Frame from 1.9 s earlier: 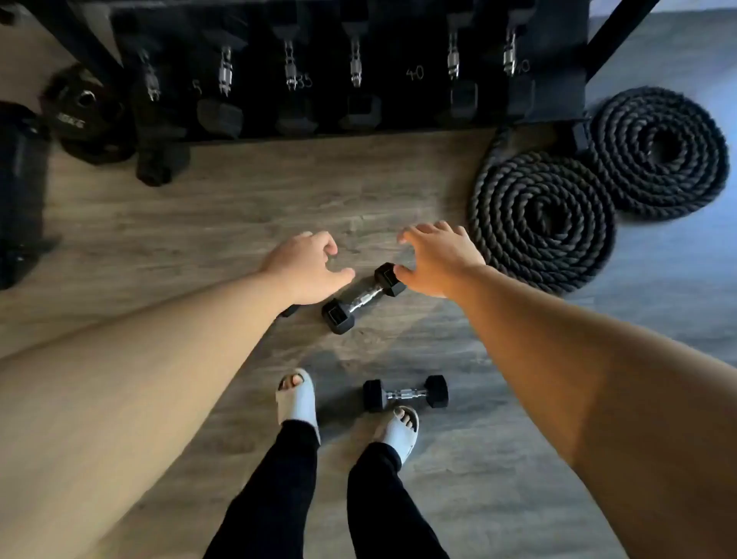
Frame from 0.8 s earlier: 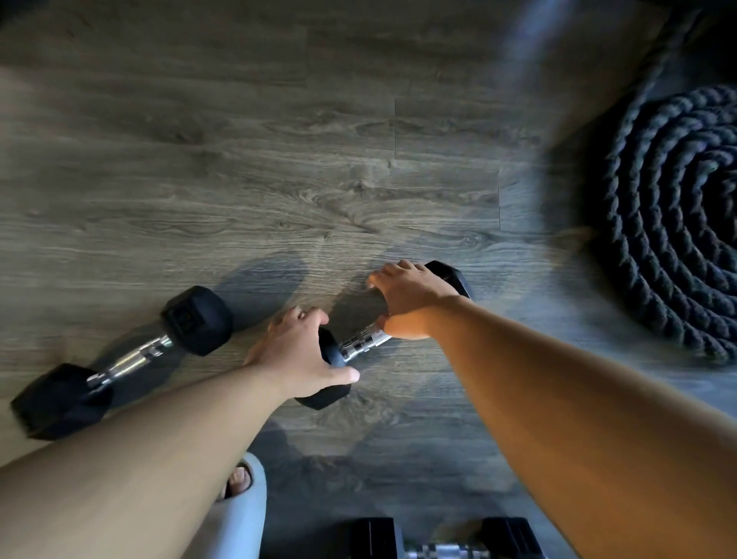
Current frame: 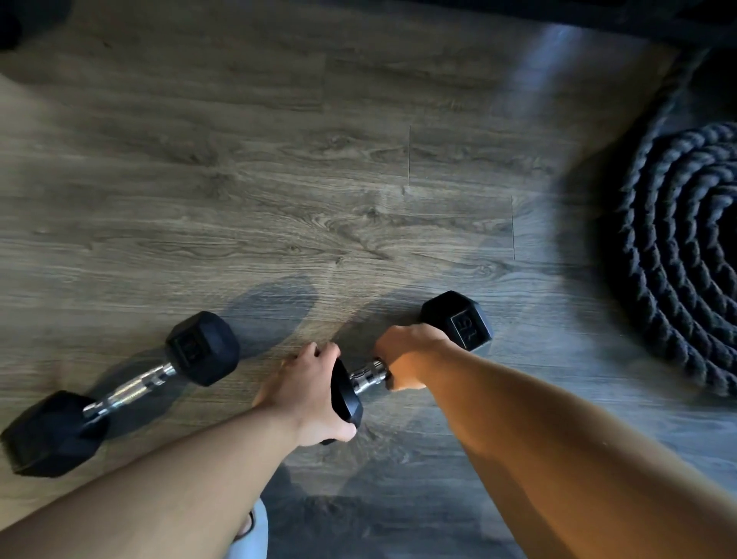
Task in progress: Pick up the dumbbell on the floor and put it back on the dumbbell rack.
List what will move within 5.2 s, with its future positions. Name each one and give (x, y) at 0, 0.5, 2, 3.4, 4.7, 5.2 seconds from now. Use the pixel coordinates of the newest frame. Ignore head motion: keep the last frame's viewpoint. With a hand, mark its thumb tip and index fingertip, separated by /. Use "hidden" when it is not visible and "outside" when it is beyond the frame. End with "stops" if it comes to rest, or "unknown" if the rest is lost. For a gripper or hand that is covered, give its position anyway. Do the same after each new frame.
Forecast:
black hex dumbbell with chrome handle: (391, 367) (460, 324) hidden hidden hidden hidden
left hand: (351, 435)/(337, 363) (338, 367)/(393, 243) unknown
right hand: (394, 376)/(395, 365) (429, 339)/(439, 329) unknown

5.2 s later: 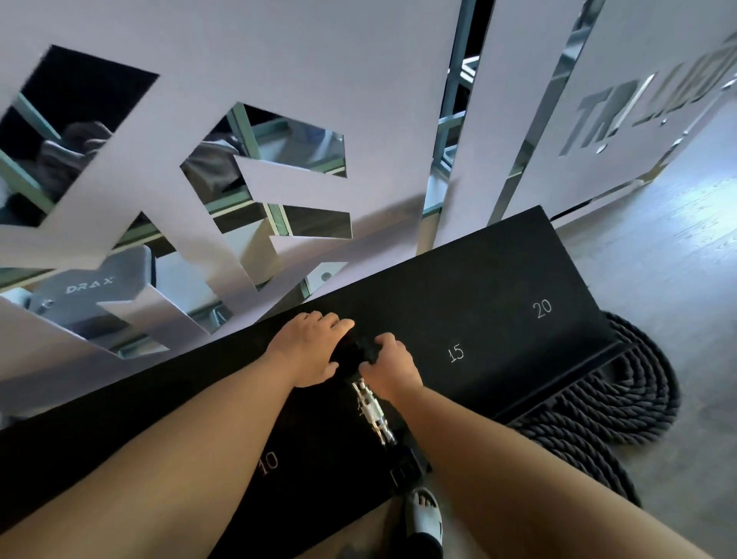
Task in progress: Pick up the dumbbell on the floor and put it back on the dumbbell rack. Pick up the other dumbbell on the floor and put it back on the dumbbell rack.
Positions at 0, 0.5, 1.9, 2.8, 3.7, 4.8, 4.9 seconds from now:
left hand: (336, 360)/(349, 316) (307, 322)/(305, 267) unknown
right hand: (364, 365)/(377, 338) (364, 314)/(368, 272) unknown

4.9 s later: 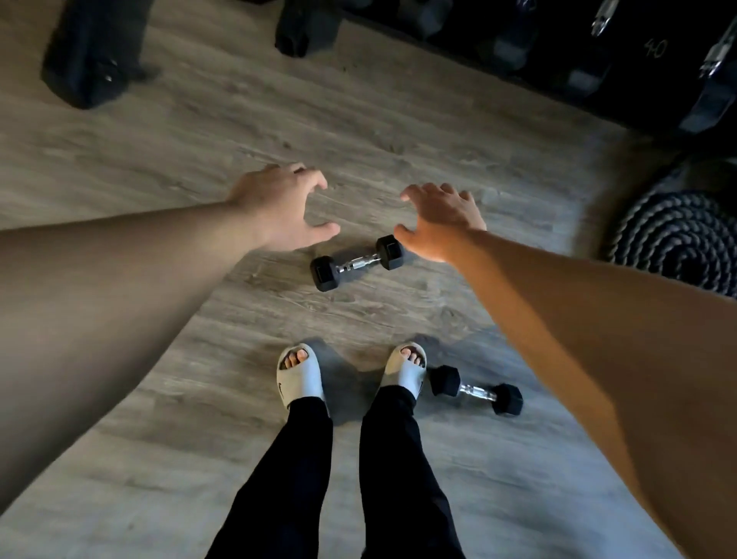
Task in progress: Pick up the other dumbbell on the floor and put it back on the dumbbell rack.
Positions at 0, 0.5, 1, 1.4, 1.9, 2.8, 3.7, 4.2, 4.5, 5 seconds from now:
black hex dumbbell with chrome handle: (358, 263) (358, 263) (358, 263) (356, 265) (357, 260) outside outside outside outside outside
left hand: (340, 229)/(323, 189) (344, 252)/(329, 232) (354, 272)/(336, 253) (348, 289)/(336, 260) (334, 275)/(336, 251) outside unknown
right hand: (394, 227)/(401, 198) (372, 253)/(376, 236) (360, 256)/(364, 245) (352, 268)/(361, 258) (361, 259)/(369, 260) outside outside outside outside outside

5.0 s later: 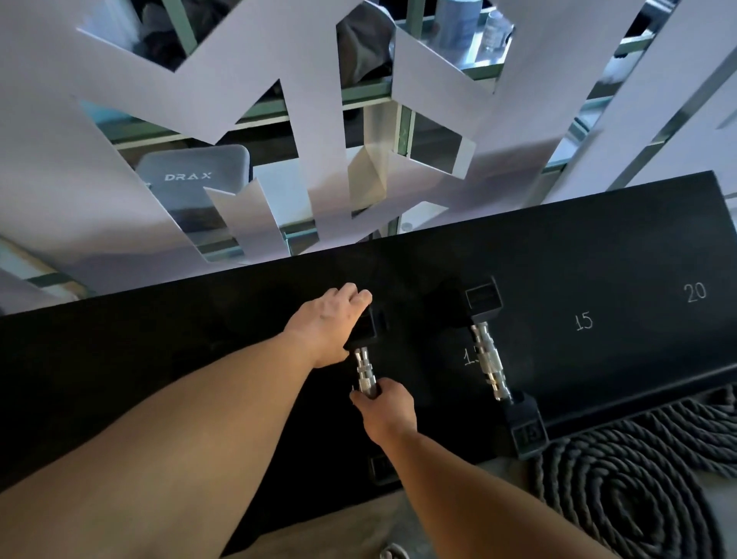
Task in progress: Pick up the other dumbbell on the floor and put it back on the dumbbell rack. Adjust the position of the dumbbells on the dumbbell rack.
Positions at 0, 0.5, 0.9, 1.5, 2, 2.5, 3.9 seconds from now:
black hex dumbbell with chrome handle: (370, 390) (368, 404) stops
left hand: (345, 353)/(367, 297) (315, 325)/(318, 272) (208, 288)/(197, 217) unknown
right hand: (355, 393)/(367, 400) (363, 360)/(380, 344) (328, 313)/(350, 277) outside outside outside/(101, 558) (196, 451)/(247, 419)

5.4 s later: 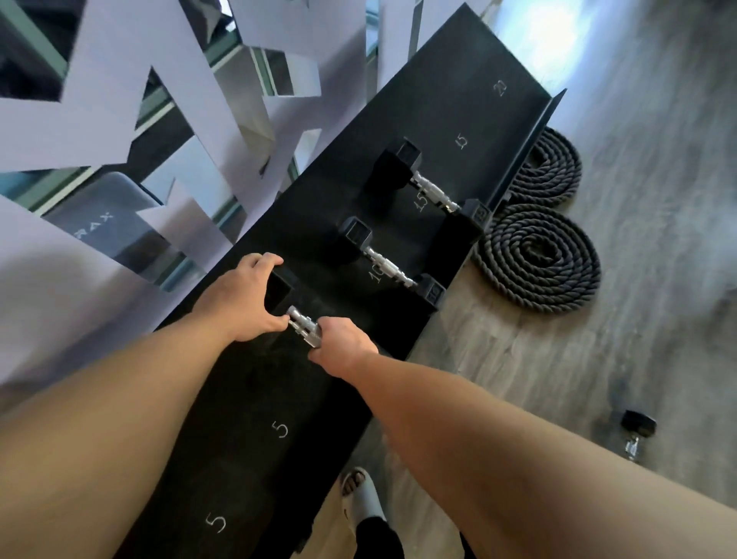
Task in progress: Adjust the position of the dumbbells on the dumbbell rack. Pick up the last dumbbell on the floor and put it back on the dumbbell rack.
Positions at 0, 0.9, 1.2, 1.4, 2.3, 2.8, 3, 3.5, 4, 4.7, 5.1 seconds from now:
black hex dumbbell with chrome handle: (317, 337) (463, 166) (478, 128) (480, 108) (477, 132) stops
left hand: (289, 319)/(278, 260) (449, 134)/(436, 75) (463, 103)/(454, 53) (470, 85)/(463, 38) (465, 114)/(452, 84) (467, 84)/(449, 64) (472, 58)/(452, 40) outside outside unknown
right hand: (312, 355)/(318, 344) (451, 185)/(455, 177) (466, 151)/(478, 139) (469, 133)/(477, 121) (471, 150)/(473, 142) (483, 125)/(482, 119) (494, 97)/(491, 95) (556, 17)/outside outside outside outside

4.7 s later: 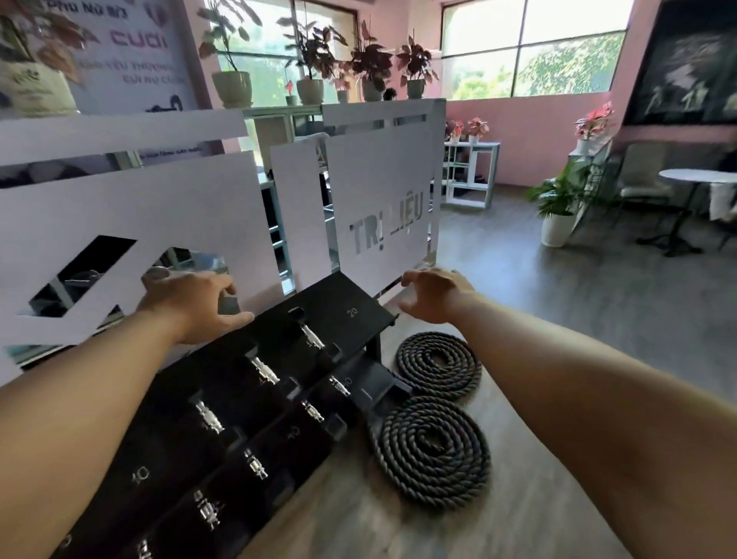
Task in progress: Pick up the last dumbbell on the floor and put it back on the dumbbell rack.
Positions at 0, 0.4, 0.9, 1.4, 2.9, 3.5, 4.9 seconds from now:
left hand: (257, 317)/(235, 295) (271, 390)/(246, 353) outside outside outside outside outside
right hand: (400, 302)/(405, 285) (447, 365)/(456, 337) outside outside outside outside outside

